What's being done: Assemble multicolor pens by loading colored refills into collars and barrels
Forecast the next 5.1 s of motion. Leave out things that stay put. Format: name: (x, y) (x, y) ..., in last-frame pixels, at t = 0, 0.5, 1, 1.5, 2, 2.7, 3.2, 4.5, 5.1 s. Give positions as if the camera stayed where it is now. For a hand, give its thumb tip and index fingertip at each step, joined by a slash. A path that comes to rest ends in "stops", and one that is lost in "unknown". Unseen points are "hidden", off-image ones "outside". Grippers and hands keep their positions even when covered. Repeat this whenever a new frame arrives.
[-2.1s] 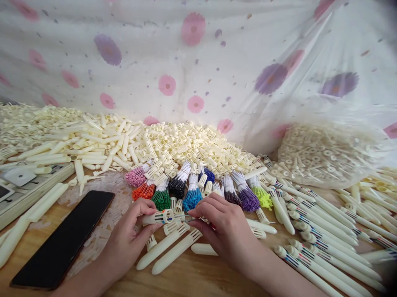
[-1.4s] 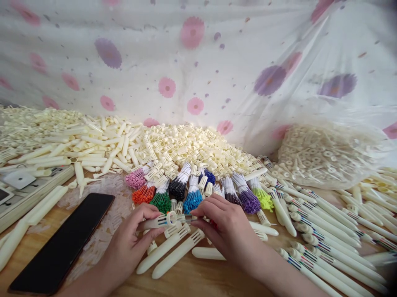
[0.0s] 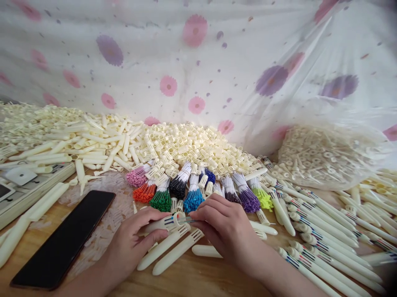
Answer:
cream pen barrel with slotted collar: (164, 223) (160, 222) (162, 222) (164, 225) (151, 213) (168, 223) (167, 226) (215, 236) (210, 228)
teal tweezers: (188, 219) (192, 225) (189, 214) (194, 215) (195, 268) (209, 270) stops
left hand: (163, 228)/(168, 219) (157, 224)/(157, 223) (166, 226)/(161, 223) (161, 226)/(160, 226) (157, 217)/(148, 214) (169, 232)/(168, 226) (170, 232)/(169, 227) (225, 217)/(223, 218) (218, 208)/(216, 214)
right hand: (192, 219)/(193, 224) (190, 231)/(186, 230) (187, 218)/(187, 218) (186, 218)/(189, 218) (195, 272)/(194, 259) (227, 204)/(220, 210) (222, 210)/(218, 212) (229, 213)/(225, 218) (236, 226)/(222, 215)

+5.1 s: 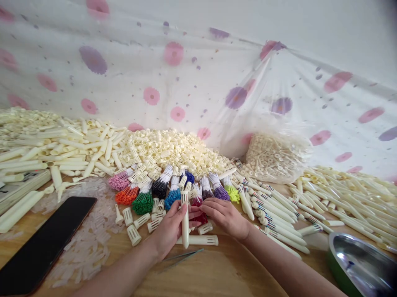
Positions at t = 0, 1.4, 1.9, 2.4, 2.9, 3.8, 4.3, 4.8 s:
cream pen barrel with slotted collar: (185, 219) (173, 218) (163, 222) (164, 225) (164, 226) (160, 227) (166, 235) (164, 222)
red-tipped refill: (200, 206) (210, 185) (197, 195) (192, 203) (185, 206) (175, 219) (181, 228) (175, 214)
left hand: (191, 202)/(191, 208) (180, 217)/(178, 217) (169, 223)/(166, 225) (171, 227)/(170, 226) (170, 228)/(170, 226) (161, 231)/(162, 227) (169, 238)/(169, 238) (170, 224)/(168, 226)
right hand: (207, 215)/(196, 208) (224, 180)/(229, 179) (211, 187)/(214, 187) (203, 196)/(207, 196) (190, 207)/(193, 210) (177, 221)/(175, 225) (183, 232)/(183, 241) (178, 207)/(182, 226)

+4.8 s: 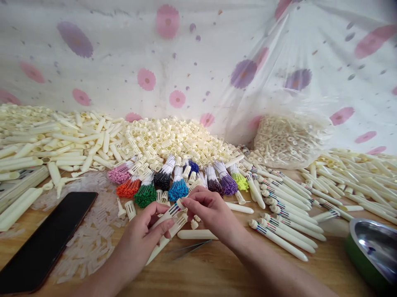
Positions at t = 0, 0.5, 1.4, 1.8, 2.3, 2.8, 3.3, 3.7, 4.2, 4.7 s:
cream pen barrel with slotted collar: (167, 215) (164, 208) (153, 207) (151, 210) (205, 206) (185, 178) (176, 177) (178, 173) (174, 173) (174, 177)
dark plum-tipped refill: hidden hidden hidden hidden (212, 186) (223, 144) (209, 144) (198, 148) (185, 157) (185, 163)
left hand: (173, 217)/(172, 219) (173, 212)/(167, 213) (159, 203)/(156, 211) (158, 201)/(160, 208) (211, 188)/(212, 193) (193, 179)/(188, 186) (182, 177)/(179, 183) (182, 174)/(179, 182) (180, 174)/(175, 180) (179, 179)/(176, 181)
right hand: (181, 200)/(187, 219) (188, 188)/(186, 198) (215, 186)/(214, 188) (212, 197)/(205, 200) (219, 199)/(208, 199) (242, 133)/(245, 130) (226, 135)/(229, 132) (205, 138)/(209, 140) (184, 153)/(192, 161) (187, 163)/(192, 168)

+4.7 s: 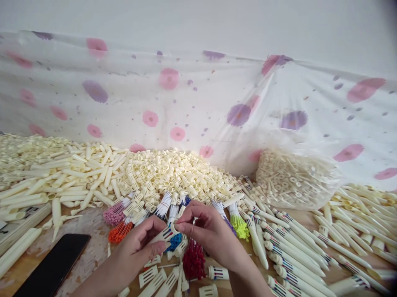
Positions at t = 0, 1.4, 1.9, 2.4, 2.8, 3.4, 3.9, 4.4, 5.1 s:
cream pen barrel with slotted collar: (164, 235) (143, 264) (147, 272) (150, 277) (150, 266) (151, 269) (153, 272) stops
teal tweezers: outside outside (190, 265) (186, 262) (177, 261) (176, 263) (179, 259) (180, 264) (179, 263)
left hand: (168, 240)/(166, 238) (146, 267)/(139, 260) (150, 278)/(147, 269) (149, 278)/(147, 275) (143, 267)/(146, 264) (146, 269)/(148, 269) (150, 277)/(158, 263) (144, 270)/(146, 268) (150, 272)/(150, 269)
right hand: (176, 226)/(180, 231) outside (197, 273)/(191, 272) (191, 262)/(195, 275) (185, 262)/(187, 278) (187, 260)/(192, 282) (193, 258)/(198, 281) (187, 263)/(193, 283) (189, 263)/(194, 285)

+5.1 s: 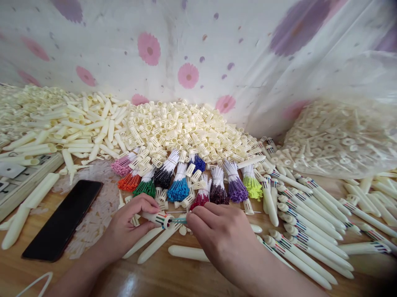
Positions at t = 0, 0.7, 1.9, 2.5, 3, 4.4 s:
cream pen barrel with slotted collar: (158, 218) (158, 221) (145, 202) (160, 207) (162, 208) (164, 221)
teal tweezers: (181, 219) (186, 219) (195, 234) (198, 244) stops
purple-tipped refill: hidden hidden hidden (233, 181) (232, 194) (174, 221)
left hand: (155, 218)/(154, 216) (159, 225)/(167, 217) (146, 208)/(143, 201) (158, 213)/(160, 208) (161, 215)/(164, 210) (158, 221)/(173, 217)
right hand: (193, 219)/(198, 237) (196, 221)/(201, 231) (198, 235)/(199, 234) (234, 183)/(235, 189) (239, 206)/(244, 216) (171, 219)/(186, 229)

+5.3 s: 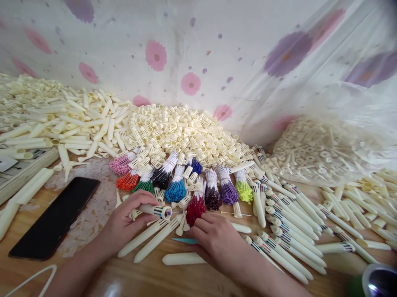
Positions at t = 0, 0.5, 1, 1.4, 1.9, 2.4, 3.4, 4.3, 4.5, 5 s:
cream pen barrel with slotted collar: (156, 210) (155, 209) (153, 204) (153, 205) (154, 205) (154, 206) (157, 210) (159, 210) (157, 211) (152, 199)
teal tweezers: (188, 241) (194, 213) (181, 205) (180, 205) (181, 206) (180, 206) (181, 210) (188, 208) (189, 206) (186, 202)
left hand: (152, 212)/(157, 207) (153, 210)/(155, 206) (151, 206)/(151, 204) (150, 206)/(150, 204) (150, 207)/(151, 205) (151, 209)/(155, 203) (151, 211)/(162, 206) (153, 213)/(162, 209) (153, 213)/(161, 208) (149, 203)/(153, 197)
right hand: (191, 243)/(197, 242) (200, 219)/(194, 211) (186, 208)/(188, 214) (184, 207)/(186, 213) (186, 207)/(187, 213) (187, 207)/(188, 215) (188, 212)/(191, 219) (191, 211)/(191, 212) (190, 209)/(188, 210) (190, 207)/(185, 205)

